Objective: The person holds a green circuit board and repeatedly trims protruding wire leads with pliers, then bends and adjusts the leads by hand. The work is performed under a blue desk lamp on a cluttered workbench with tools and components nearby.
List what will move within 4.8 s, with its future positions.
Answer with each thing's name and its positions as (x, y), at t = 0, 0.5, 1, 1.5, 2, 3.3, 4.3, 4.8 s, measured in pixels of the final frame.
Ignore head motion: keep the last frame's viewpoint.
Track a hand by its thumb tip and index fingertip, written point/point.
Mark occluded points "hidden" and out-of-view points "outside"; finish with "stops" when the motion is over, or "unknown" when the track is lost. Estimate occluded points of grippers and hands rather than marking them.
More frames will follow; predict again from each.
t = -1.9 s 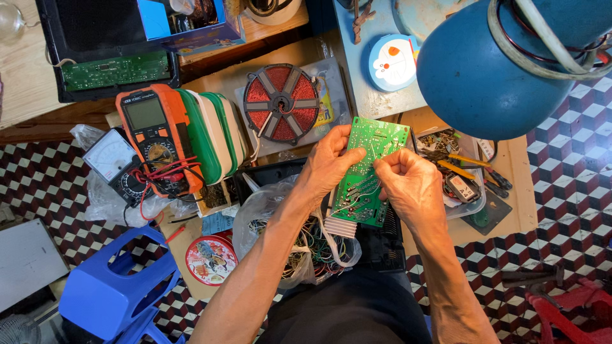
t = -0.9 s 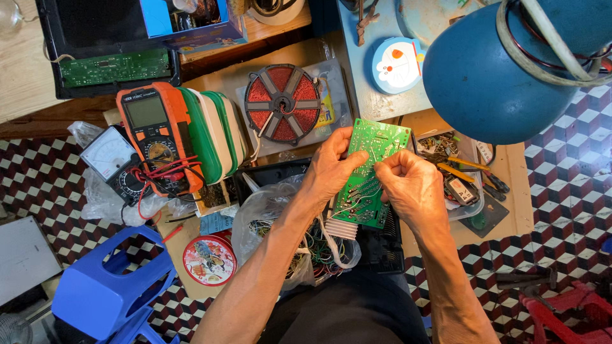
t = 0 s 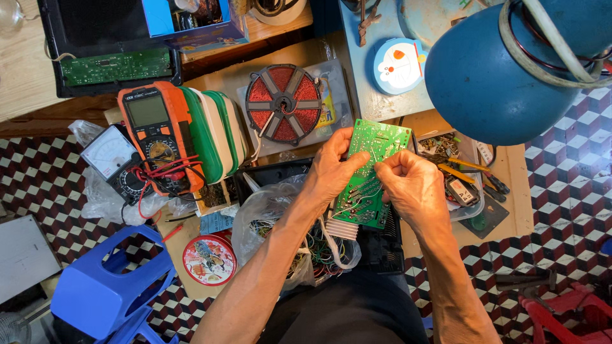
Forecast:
yellow-handled pliers: (452, 167) (452, 167) (452, 167) (452, 167) (452, 167) (460, 151) (503, 135) (495, 106)
thin white wire: (373, 157) (373, 157) (373, 156) (376, 181) (373, 164) (393, 126) (383, 144) (376, 154)
left hand: (365, 155)/(361, 133) (366, 155)/(362, 134) (360, 155)/(347, 124) (371, 182)/(378, 180) (369, 166)/(374, 166) (386, 130)/(388, 126) (381, 147)/(381, 144) (372, 158)/(373, 156)
right hand: (377, 165)/(379, 174) (378, 165)/(380, 176) (378, 165)/(380, 176) (374, 186)/(372, 186) (494, 207)/(480, 204) (452, 160)/(455, 137) (479, 140)/(473, 145) (474, 72)/(462, 80)

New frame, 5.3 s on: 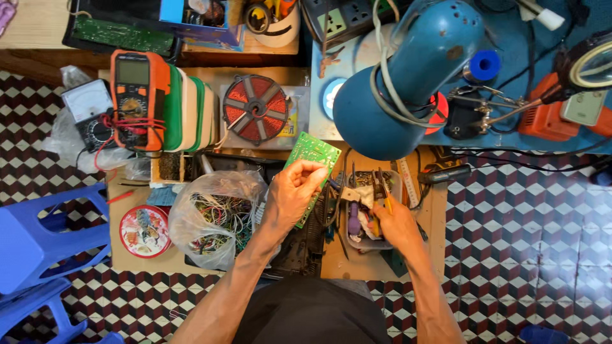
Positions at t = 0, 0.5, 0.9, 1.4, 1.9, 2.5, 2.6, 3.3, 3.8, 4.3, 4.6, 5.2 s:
yellow-handled pliers: (385, 195) (351, 186) (343, 180) (343, 182) (344, 183) (343, 183) (343, 184) (346, 184) (347, 185) (350, 185) (351, 186) (399, 184)
thin white wire: (325, 170) (332, 160) (325, 156) (325, 156) (325, 155) (323, 155) (323, 155) (327, 155) (327, 156) (329, 158) (328, 159) (329, 168)
left hand: (323, 172)/(324, 172) (329, 163)/(330, 162) (325, 161)/(326, 160) (323, 159)/(322, 159) (323, 160)/(324, 160) (320, 160)/(321, 158) (320, 160)/(321, 158) (325, 161)/(325, 158) (325, 163)/(326, 160) (326, 164)/(328, 163) (326, 165)/(327, 163) (326, 167)/(326, 169)
right hand: (377, 201)/(375, 195) (350, 196)/(358, 163) (347, 197)/(354, 160) (348, 197)/(353, 163) (347, 197)/(354, 164) (345, 195)/(353, 164) (345, 195)/(352, 164) (346, 197)/(356, 171) (347, 195)/(360, 177) (352, 197)/(363, 176) (357, 195)/(365, 179) (393, 190)/(397, 185)

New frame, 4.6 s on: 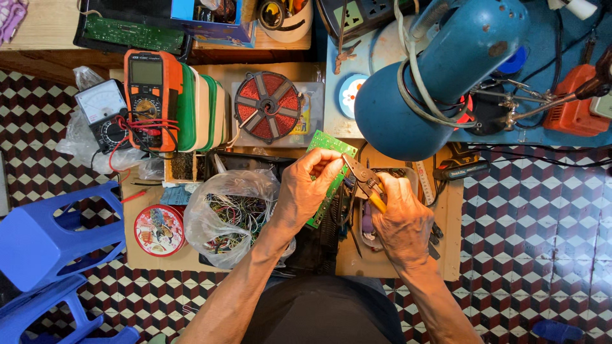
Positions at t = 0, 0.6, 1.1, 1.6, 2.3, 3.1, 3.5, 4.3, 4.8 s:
yellow-handled pliers: (369, 185) (418, 182) (396, 198) (373, 183) (369, 184) stops
thin white wire: (342, 157) (343, 166) (350, 159) (354, 153) (350, 153) stops
right hand: (372, 192)/(380, 176) (408, 187)/(411, 181) (387, 204)/(379, 200) (365, 191)/(356, 198) (359, 195)/(366, 173) (359, 192)/(378, 170) (360, 191)/(379, 171) (363, 193)/(379, 170) (368, 189)/(376, 178)

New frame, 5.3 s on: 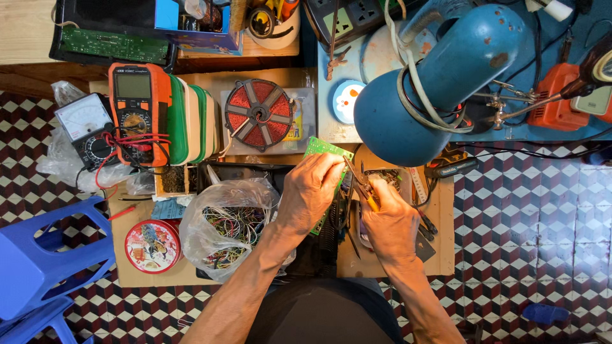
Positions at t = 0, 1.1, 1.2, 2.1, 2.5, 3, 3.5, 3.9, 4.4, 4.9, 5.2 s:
yellow-handled pliers: (366, 190) (393, 200) (388, 201) (393, 196) stops
thin white wire: (343, 161) (351, 161) (352, 164) (332, 182) (310, 193) (329, 192) (319, 173) (324, 184) (319, 185) stops
left hand: (343, 167)/(339, 164) (347, 165)/(348, 161) (348, 167)/(349, 162) (326, 179)/(327, 177) (305, 182)/(308, 180) (325, 180)/(328, 178) (312, 165)/(311, 159) (322, 180)/(321, 178) (319, 172)/(316, 175) (312, 185)/(317, 169) (313, 186)/(316, 172)
right hand: (364, 192)/(367, 185) (381, 204)/(387, 214) (378, 203)/(392, 205) (325, 208)/(325, 180) (317, 207)/(314, 203) (332, 200)/(328, 199) (337, 184)/(338, 183) (323, 189)/(325, 190) (321, 193)/(325, 193) (323, 194)/(326, 196) (318, 192)/(320, 193)

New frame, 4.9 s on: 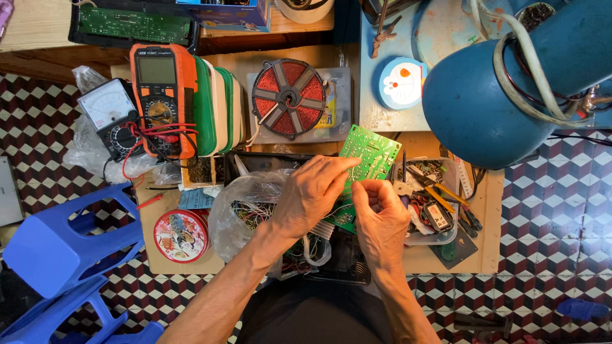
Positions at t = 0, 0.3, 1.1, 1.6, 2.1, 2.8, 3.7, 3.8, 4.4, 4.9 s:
thin white wire: (351, 176) (351, 178) (343, 153) stops
left hand: (346, 177)/(352, 160) (346, 178)/(351, 163) (347, 146)/(343, 134) stops

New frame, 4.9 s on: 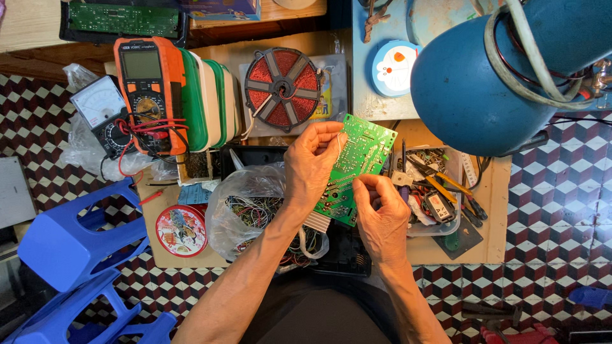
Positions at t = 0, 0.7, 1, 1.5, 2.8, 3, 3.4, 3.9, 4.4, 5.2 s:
thin white wire: (338, 142) (338, 146) (342, 169) (341, 167) (357, 186) (352, 181) (345, 166) (348, 161) (352, 158) (356, 158)
left hand: (343, 137)/(339, 127) (342, 141)/(339, 131) (345, 161)/(341, 153) (348, 162)/(346, 155) (358, 164)/(362, 159) (355, 159)/(357, 157) (347, 151)/(347, 147) (345, 146)/(343, 142) (351, 143)/(346, 140) (354, 143)/(349, 141)
right hand: (355, 184)/(357, 179) (357, 181)/(357, 178) (346, 184)/(341, 180) (360, 171)/(362, 165) (369, 158)/(370, 148) (357, 174)/(361, 166) (355, 177)/(353, 177) (356, 175)/(359, 174) (359, 172)/(362, 173) (363, 172)/(364, 172)

